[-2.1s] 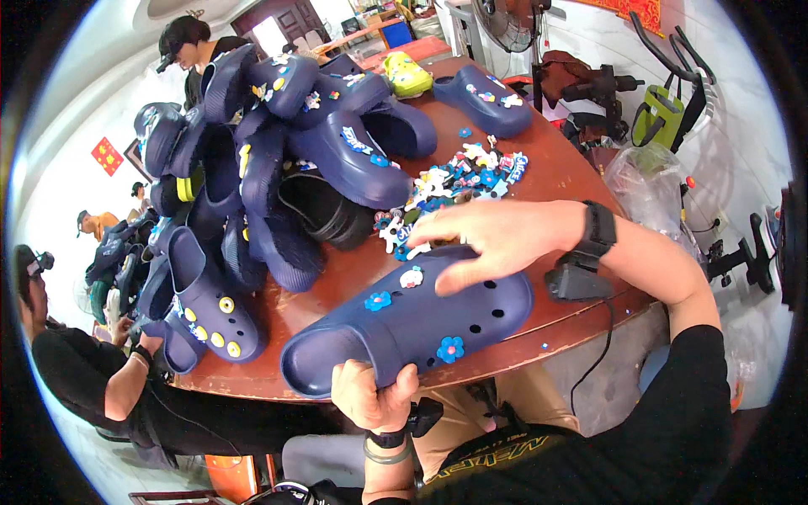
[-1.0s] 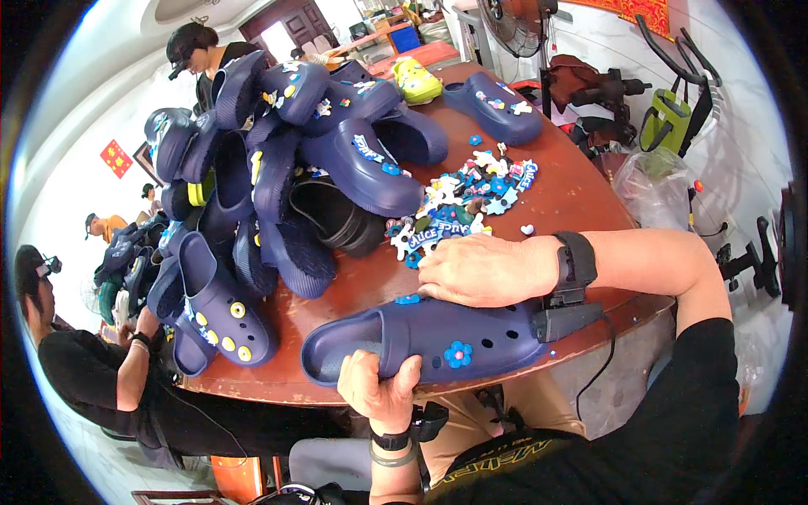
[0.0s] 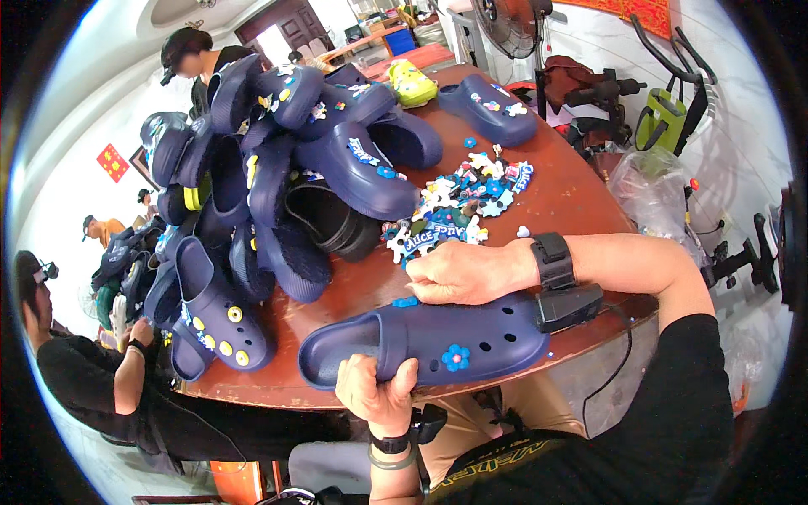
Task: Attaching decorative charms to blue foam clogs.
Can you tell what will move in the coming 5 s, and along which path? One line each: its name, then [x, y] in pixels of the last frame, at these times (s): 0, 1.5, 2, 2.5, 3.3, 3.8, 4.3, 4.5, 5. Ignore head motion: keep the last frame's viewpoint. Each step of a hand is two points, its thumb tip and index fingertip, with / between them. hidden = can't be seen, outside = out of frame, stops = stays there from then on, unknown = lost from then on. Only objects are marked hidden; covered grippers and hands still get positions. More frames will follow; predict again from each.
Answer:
navy foam clog: [423, 343] [431, 345] [428, 345] [420, 329] [419, 320] stops
blue flower charm: [456, 357] [455, 375] [462, 369] [456, 332] hidden hidden hidden hidden hidden
left hand: [421, 357]/[377, 368] [420, 376]/[376, 381] [430, 363]/[380, 372] [418, 330]/[382, 346] [411, 327]/[380, 343] [386, 322]/[375, 340] [369, 328]/[364, 337] [370, 329]/[365, 339] [377, 327]/[365, 342]
right hand: [414, 297]/[429, 291] [411, 322]/[391, 320] [407, 317]/[408, 316] [432, 255]/[441, 246] [453, 269]/[456, 251] [491, 212]/[496, 201] [478, 228]/[480, 218] [477, 232]/[480, 222] [479, 234]/[482, 228]

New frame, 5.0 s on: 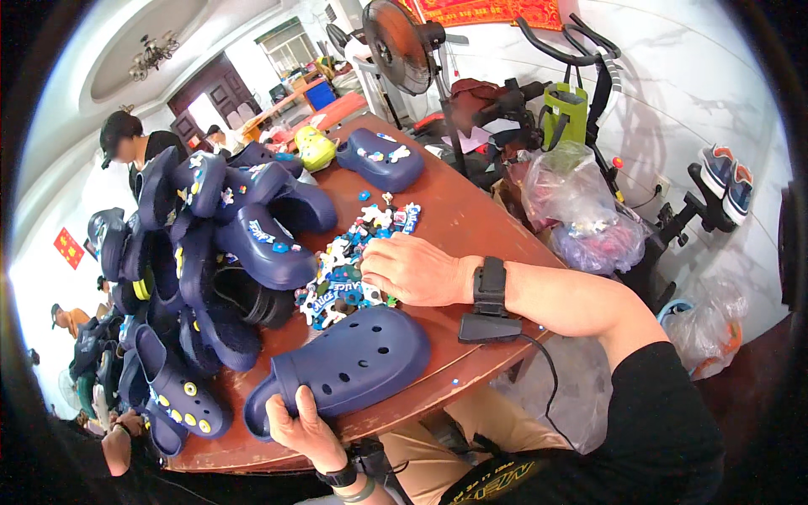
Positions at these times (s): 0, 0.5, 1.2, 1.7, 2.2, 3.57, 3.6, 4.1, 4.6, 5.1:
navy foam clog: [338, 369] [336, 371] [336, 367] [338, 370] [332, 386] [320, 395] [319, 395] [323, 397] stops
blue Alice banner charm: hidden hidden hidden hidden hidden [372, 276] [359, 290] [311, 361] [291, 375] [300, 372]
left hand: [297, 383]/[293, 398] [307, 382]/[302, 402] [306, 380]/[302, 399] [316, 391]/[304, 411] [285, 412]/[273, 415] [319, 436]/[300, 440] [319, 434]/[300, 438] [314, 424]/[293, 431] [322, 440]/[294, 436] [311, 433]/[290, 432]
right hand: [370, 286]/[374, 279] [374, 289]/[372, 281] [373, 290]/[373, 283] [384, 294]/[379, 285] [399, 243]/[403, 239] [371, 281]/[366, 274] [365, 294]/[358, 288] [330, 361]/[318, 357] [321, 372]/[303, 373] [327, 371]/[307, 374]

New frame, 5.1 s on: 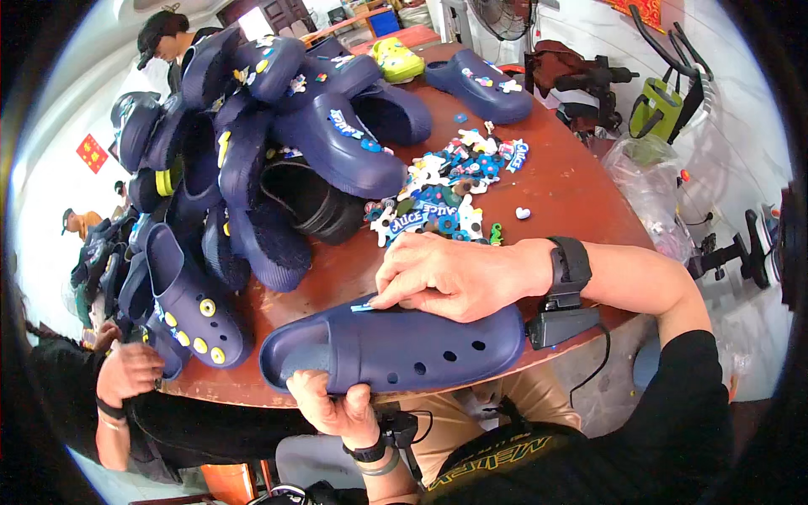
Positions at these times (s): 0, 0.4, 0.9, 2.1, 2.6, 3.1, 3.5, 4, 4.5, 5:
navy foam clog: [394, 341] [397, 340] [392, 310] [389, 310] [382, 317] [376, 320] [373, 320] [377, 319] stops
blue Alice banner charm: [371, 306] [376, 301] [376, 269] [380, 270] [380, 270] [383, 268] [381, 269] [380, 267] [381, 270] [377, 261]
white long-eared character charm: hidden hidden hidden [451, 197] [438, 287] [422, 322] [422, 325] [417, 334] [413, 322] [409, 319]
left hand: [372, 387]/[334, 377] [368, 380]/[335, 377] [362, 337]/[334, 349] [373, 341]/[337, 349] [382, 340]/[342, 349] [390, 341]/[346, 350] [393, 343]/[348, 353] [371, 342]/[340, 350] [379, 344]/[341, 353] [385, 342]/[346, 356]
right hand: [409, 308]/[380, 309] [413, 300]/[394, 299] [479, 221]/[471, 211] [470, 205]/[456, 194] [462, 292]/[437, 280] [450, 333]/[417, 318] [453, 326]/[414, 321] [444, 338]/[412, 337] [445, 329]/[411, 325] [461, 342]/[424, 315]

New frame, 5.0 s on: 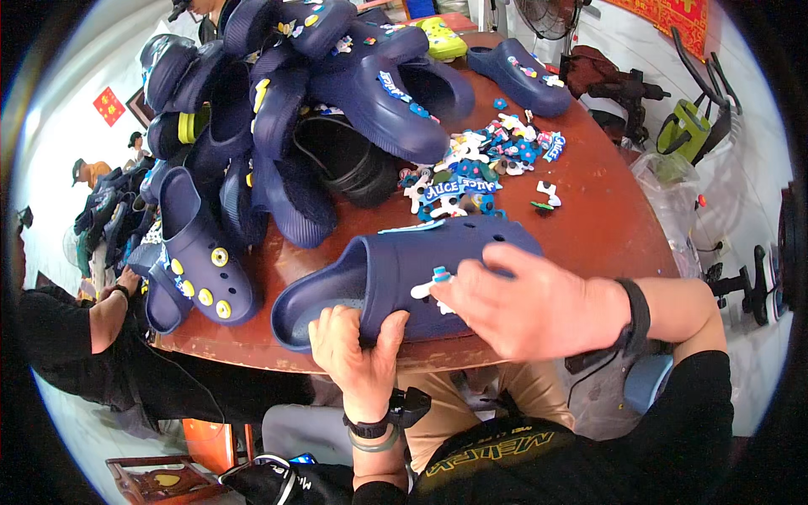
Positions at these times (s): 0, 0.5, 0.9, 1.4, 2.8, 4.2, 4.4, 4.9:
navy foam clog: [404, 282] [402, 284] [391, 287] [388, 289] [417, 299] [414, 296] stops
blue Alice banner charm: [410, 227] [415, 233] [417, 231] [420, 227] [413, 254] stops
white long-eared character charm: [439, 289] [448, 289] [464, 246] [458, 279] [440, 325] [450, 324] stops
green seahorse charm: [542, 206] [542, 206] [542, 206] [542, 206] [506, 291] stops
left hand: [408, 312]/[366, 323] [402, 302]/[364, 314] [409, 286]/[368, 310] [421, 298]/[374, 324] [368, 327]/[335, 309] [405, 333]/[353, 341] stops
right hand: [488, 319]/[456, 286] [476, 301]/[449, 284] [484, 267]/[462, 245] [511, 314]/[471, 273] [530, 300]/[519, 285] [535, 335]/[514, 304] [532, 318]/[515, 299] [536, 315]/[522, 298]

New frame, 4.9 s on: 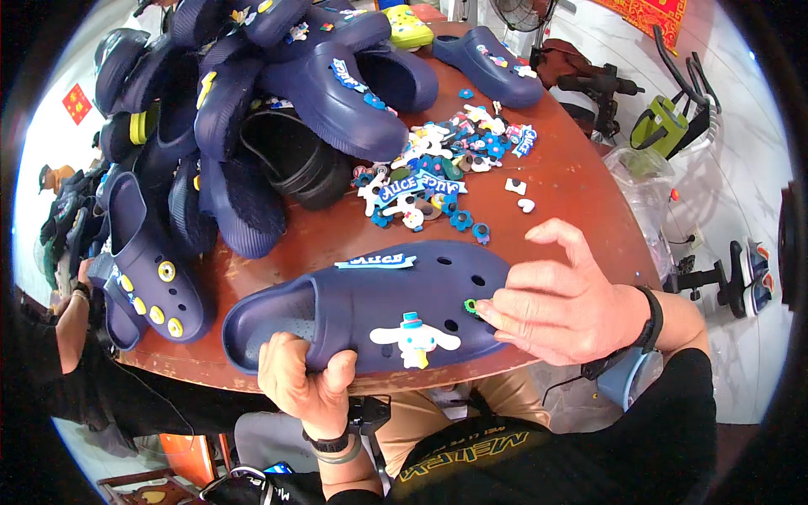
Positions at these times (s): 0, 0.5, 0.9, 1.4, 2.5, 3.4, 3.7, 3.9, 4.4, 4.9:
navy foam clog: [369, 308] [378, 306] [380, 307] [376, 308] [383, 306] [364, 311] [369, 306] [381, 307] [385, 306] [377, 307]
square white letter N charm: [515, 186] [515, 186] [515, 186] [515, 186] [516, 185] [438, 257] [442, 256] [442, 256] [439, 255] [446, 257]
small white heart charm: [525, 205] [525, 205] [525, 205] [525, 205] [525, 205] [525, 205] [525, 205] [525, 205] [505, 213] [478, 280]
left hand: [364, 349]/[308, 357] [338, 342]/[296, 323] [336, 340]/[294, 323] [364, 349]/[309, 357] [361, 350]/[307, 358] [373, 347]/[314, 359] [374, 345]/[314, 356] [358, 351]/[305, 357] [350, 345]/[303, 355] [365, 350]/[309, 353]
right hand: [508, 327]/[493, 311] [510, 316]/[491, 300] [505, 316]/[486, 299] [515, 322]/[499, 306] [516, 193]/[513, 184] [470, 285]/[456, 271] [477, 276]/[458, 266] [519, 178]/[514, 174] [507, 221]/[507, 215] [506, 297]/[490, 278]

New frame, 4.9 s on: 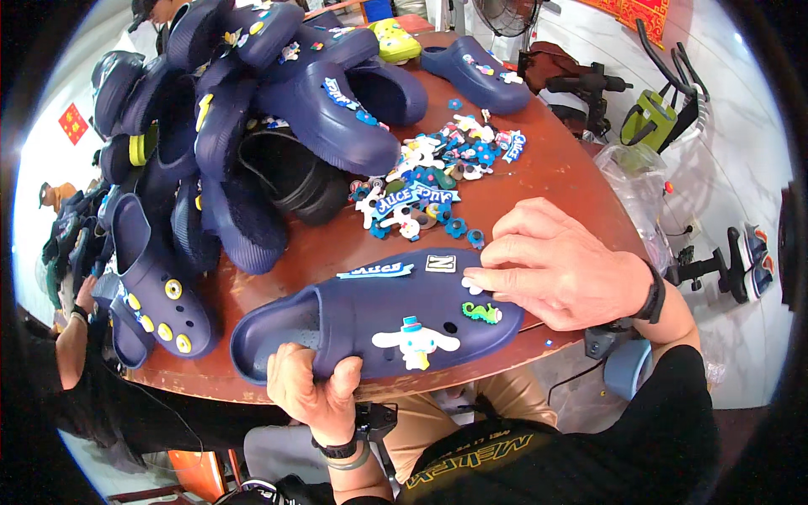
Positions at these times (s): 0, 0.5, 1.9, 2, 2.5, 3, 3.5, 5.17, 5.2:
navy foam clog: [376, 316] [370, 316] [406, 100] [449, 55] [443, 62] [430, 63] stops
navy foam clog with assorted charms: [266, 34] [266, 34] [266, 34] [266, 34] [266, 34] [266, 34] [266, 34] [403, 335] [403, 334]
blue Alice banner charm: [376, 270] [382, 268] [489, 45] hidden hidden hidden hidden hidden hidden
white long-eared character charm: [415, 342] [424, 335] [468, 115] [482, 55] [426, 63] hidden hidden [446, 52] [446, 52]
green seahorse charm: [482, 312] [483, 308] [555, 148] [554, 83] hidden hidden hidden [467, 59] [467, 59]
square white letter N charm: [441, 264] [443, 264] [545, 85] [553, 43] hidden hidden hidden hidden hidden
small white heart charm: [472, 284] [466, 281] [561, 123] [562, 71] hidden hidden hidden hidden hidden
left hand: [367, 357]/[314, 364] [379, 344]/[325, 370] [341, 326]/[271, 301] [364, 327]/[304, 294] [392, 327]/[351, 299] [396, 324]/[358, 299] [401, 327]/[366, 304] [321, 359]/[315, 313] [309, 353]/[297, 309]
right hand: [501, 299]/[484, 282] [518, 314]/[509, 299] [569, 113]/[517, 98] [567, 63]/[528, 57] [481, 44]/[475, 53] [447, 75]/[440, 40] [248, 50]/[197, 25] [497, 317]/[468, 234] [497, 314]/[472, 237]

